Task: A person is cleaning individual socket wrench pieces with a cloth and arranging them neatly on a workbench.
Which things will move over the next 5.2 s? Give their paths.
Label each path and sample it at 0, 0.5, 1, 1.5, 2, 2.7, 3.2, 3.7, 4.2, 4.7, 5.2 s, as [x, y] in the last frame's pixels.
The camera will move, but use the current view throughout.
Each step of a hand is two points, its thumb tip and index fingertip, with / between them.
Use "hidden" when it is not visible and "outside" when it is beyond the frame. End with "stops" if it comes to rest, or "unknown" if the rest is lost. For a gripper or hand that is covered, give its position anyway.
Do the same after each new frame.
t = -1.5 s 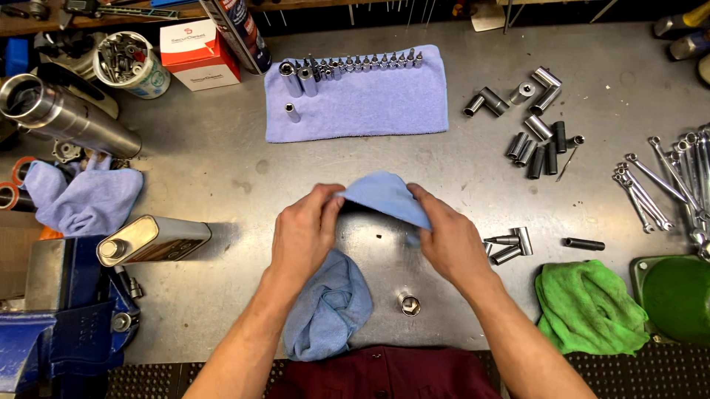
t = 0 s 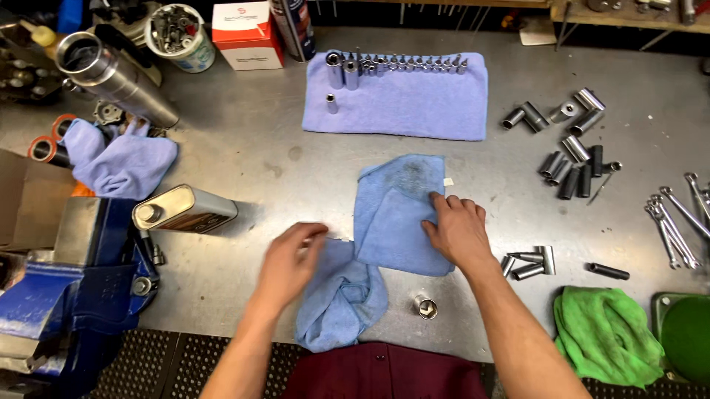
stained blue cloth: [402, 215] [402, 233] [404, 234] [404, 217] [469, 213] [432, 239] [434, 229] [444, 221] stops
rectangular metal can: [185, 211] [185, 211] [185, 211] [185, 211] [185, 211] [185, 211] [185, 211] [185, 211] [190, 209] [401, 252] [487, 277]
small metal screw cap: [146, 213] [146, 213] [146, 213] [146, 213] [146, 213] [146, 213] [146, 213] [146, 213] [152, 212] [375, 246] [493, 273]
left hand: [322, 239]/[328, 230] [376, 294]/[372, 281] [371, 305]/[382, 268] [379, 240]/[391, 230] [430, 200]/[428, 188] [394, 244]/[388, 242] [401, 211]/[392, 199] [151, 231]/[157, 221] [186, 228]/[154, 197] [394, 284]/[403, 228] [496, 288]/[502, 265]
right hand: [425, 222]/[433, 194] [447, 305]/[440, 287] [443, 284]/[432, 261] [437, 262]/[428, 244] [490, 223]/[500, 196] [457, 268]/[453, 264] [467, 231]/[496, 212] [408, 261]/[413, 224] [403, 268]/[408, 225] [383, 283]/[410, 212] [475, 302]/[495, 255]

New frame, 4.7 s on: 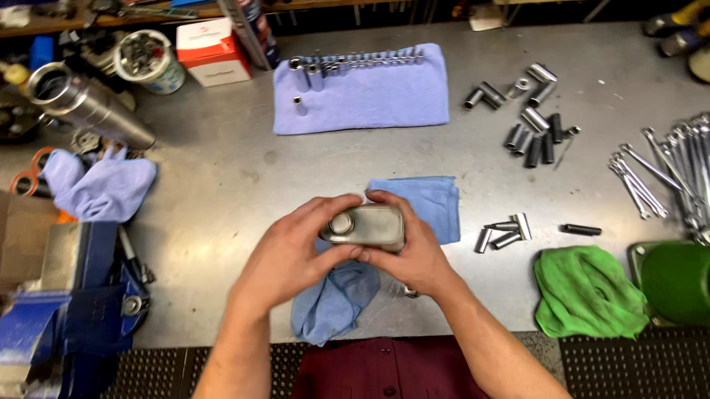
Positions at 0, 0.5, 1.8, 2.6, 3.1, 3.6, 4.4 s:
stained blue cloth: [422, 206] [422, 206] [422, 206] [422, 206] [426, 197] [434, 167] [406, 167]
rectangular metal can: [368, 228] [459, 244] [475, 224] [500, 224] [485, 236] [462, 206] [437, 211]
small metal screw cap: [341, 224] [449, 230] [468, 206] [359, 189] [312, 182] stops
left hand: [360, 255]/[361, 201] [454, 244]/[457, 222] [452, 211]/[466, 200] [309, 192]/[291, 184] [411, 198]/[398, 191] [444, 190]/[453, 156] [414, 200]/[425, 165]
right hand: [355, 260]/[373, 191] [447, 268]/[461, 222] [459, 245]/[486, 204] [481, 236]/[523, 212] [468, 250]/[504, 226] [438, 212]/[468, 179] [410, 216]/[442, 181]

